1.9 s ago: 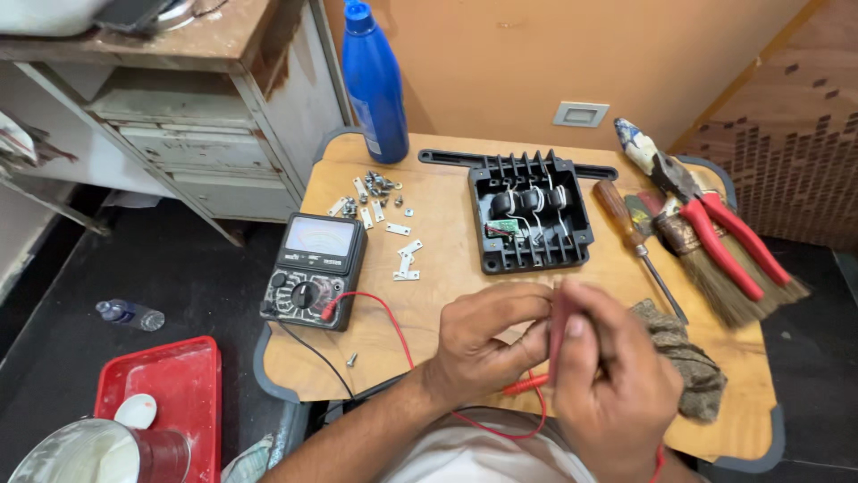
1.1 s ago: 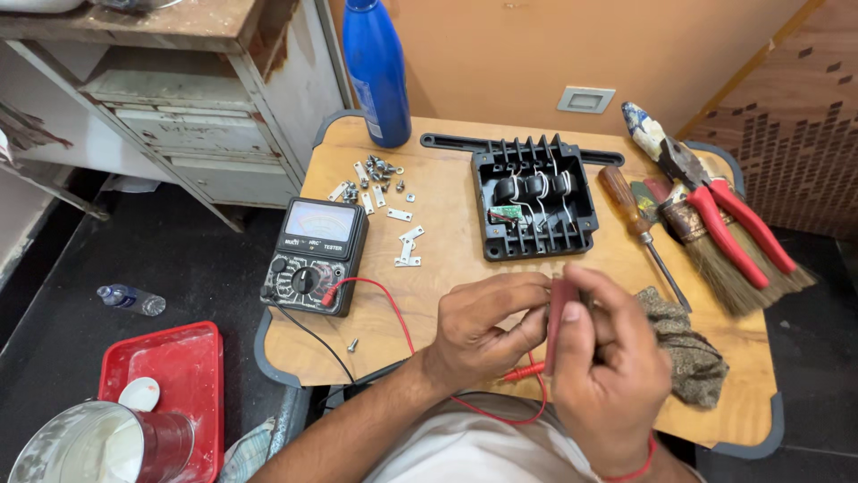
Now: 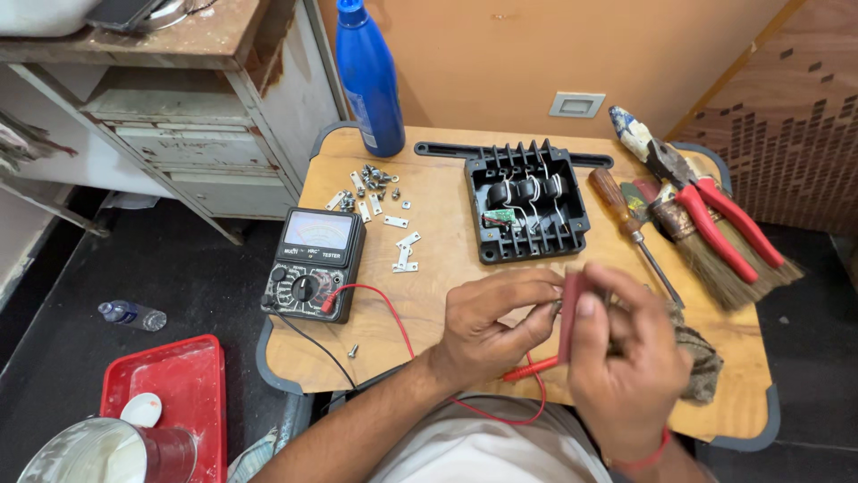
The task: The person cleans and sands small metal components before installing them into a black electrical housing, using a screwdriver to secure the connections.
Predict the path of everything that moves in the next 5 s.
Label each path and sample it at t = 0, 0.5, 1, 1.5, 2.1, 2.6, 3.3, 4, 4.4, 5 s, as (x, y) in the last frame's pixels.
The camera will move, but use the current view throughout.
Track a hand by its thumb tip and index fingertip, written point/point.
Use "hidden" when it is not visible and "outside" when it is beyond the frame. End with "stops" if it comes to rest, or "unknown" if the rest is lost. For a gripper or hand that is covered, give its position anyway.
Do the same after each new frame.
folded red sandpaper: (570, 313) (556, 325) (611, 308) (561, 316) (571, 297) (567, 306) (591, 308) (579, 317) (531, 323) (536, 328)
small flat metal strip: hidden hidden (568, 298) (563, 304) (558, 312) (555, 308) (552, 304) (530, 291) (519, 300) (525, 309)
left hand: (550, 307)/(554, 293) (559, 313)/(561, 298) (553, 306)/(557, 292) (551, 312)/(549, 298) (549, 304)/(548, 294) (549, 314)/(549, 305) (532, 311)/(534, 298) (527, 296)/(534, 285) (510, 291)/(521, 290) (516, 297)/(526, 298)
right hand: (596, 294)/(610, 264) (584, 296)/(588, 274) (632, 288)/(650, 253) (584, 292)/(585, 266) (580, 286)/(578, 261) (581, 286)/(579, 262) (602, 293)/(596, 276) (586, 303)/(580, 286) (553, 293)/(548, 275) (558, 292)/(554, 276)

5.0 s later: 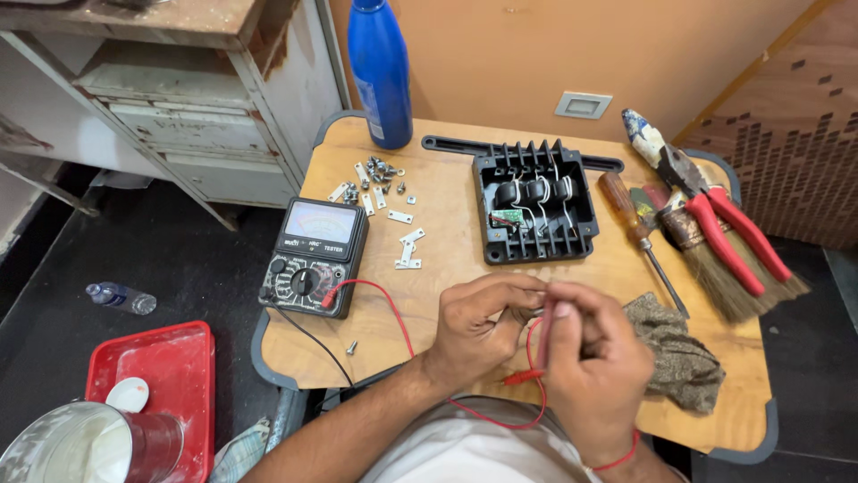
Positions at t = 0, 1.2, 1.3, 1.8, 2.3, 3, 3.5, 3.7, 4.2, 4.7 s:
folded red sandpaper: (546, 331) (565, 316) (577, 298) (578, 320) (571, 305) (550, 325) (615, 253) (598, 287) (551, 322) (566, 313)
left hand: (526, 299)/(537, 300) (534, 307)/(543, 305) (533, 303)/(543, 305) (534, 306)/(546, 304) (526, 312)/(543, 308) (523, 307)/(542, 306) (533, 311)/(545, 314) (539, 317)/(537, 309) (526, 305)/(538, 304) (529, 302)/(535, 304)
right hand: (569, 296)/(566, 280) (586, 302)/(598, 294) (585, 300)/(599, 292) (583, 320)/(601, 312) (587, 303)/(596, 291) (574, 303)/(580, 297) (629, 235)/(640, 225) (617, 273)/(624, 239) (569, 303)/(578, 280) (573, 300)/(578, 282)

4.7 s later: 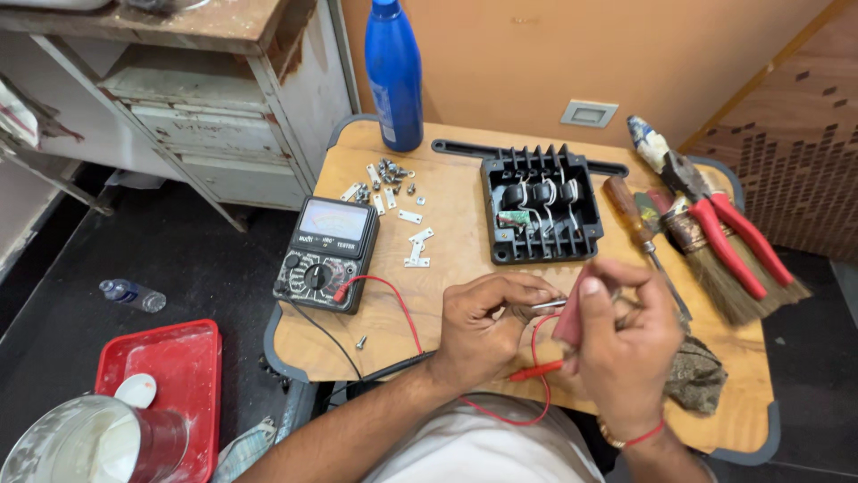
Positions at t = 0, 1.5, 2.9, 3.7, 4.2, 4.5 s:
folded red sandpaper: (574, 309) (552, 338) (548, 327) (538, 346) (536, 346) (531, 354)
right hand: (581, 295)/(587, 279) (573, 307)/(572, 285) (562, 312)/(562, 287) (563, 317)/(562, 293) (560, 318)/(560, 296) (555, 320)/(555, 296)

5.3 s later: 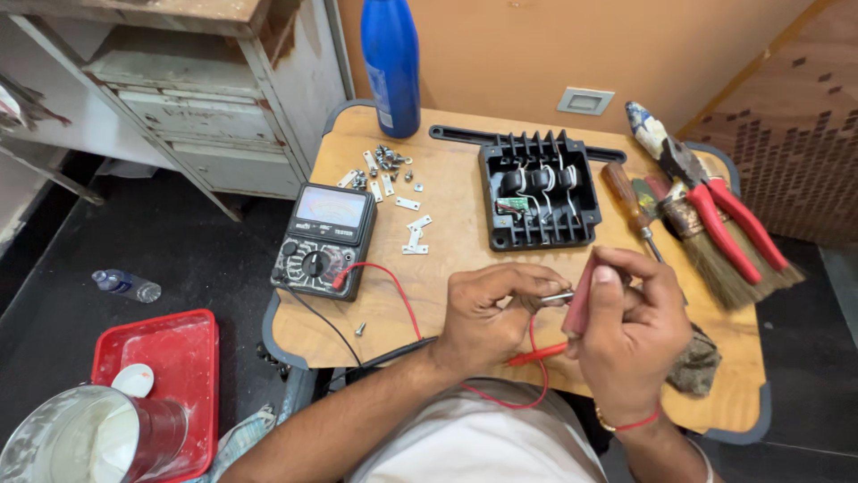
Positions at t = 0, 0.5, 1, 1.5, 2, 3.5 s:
folded red sandpaper: (581, 295) (607, 273) (610, 294) (576, 299) (588, 285) (570, 287)
small flat metal strip: (556, 297) (552, 310) (556, 288) (553, 263) (566, 272) (557, 279)
left hand: (539, 292)/(552, 291) (533, 302)/(544, 307) (546, 291)/(551, 284) (539, 291)/(552, 278) (546, 276)/(561, 272) (542, 279)/(545, 279)
right hand: (590, 290)/(592, 273) (629, 258)/(628, 245) (629, 276)/(608, 246) (591, 276)/(568, 286) (594, 267)/(578, 268) (585, 264)/(585, 239)

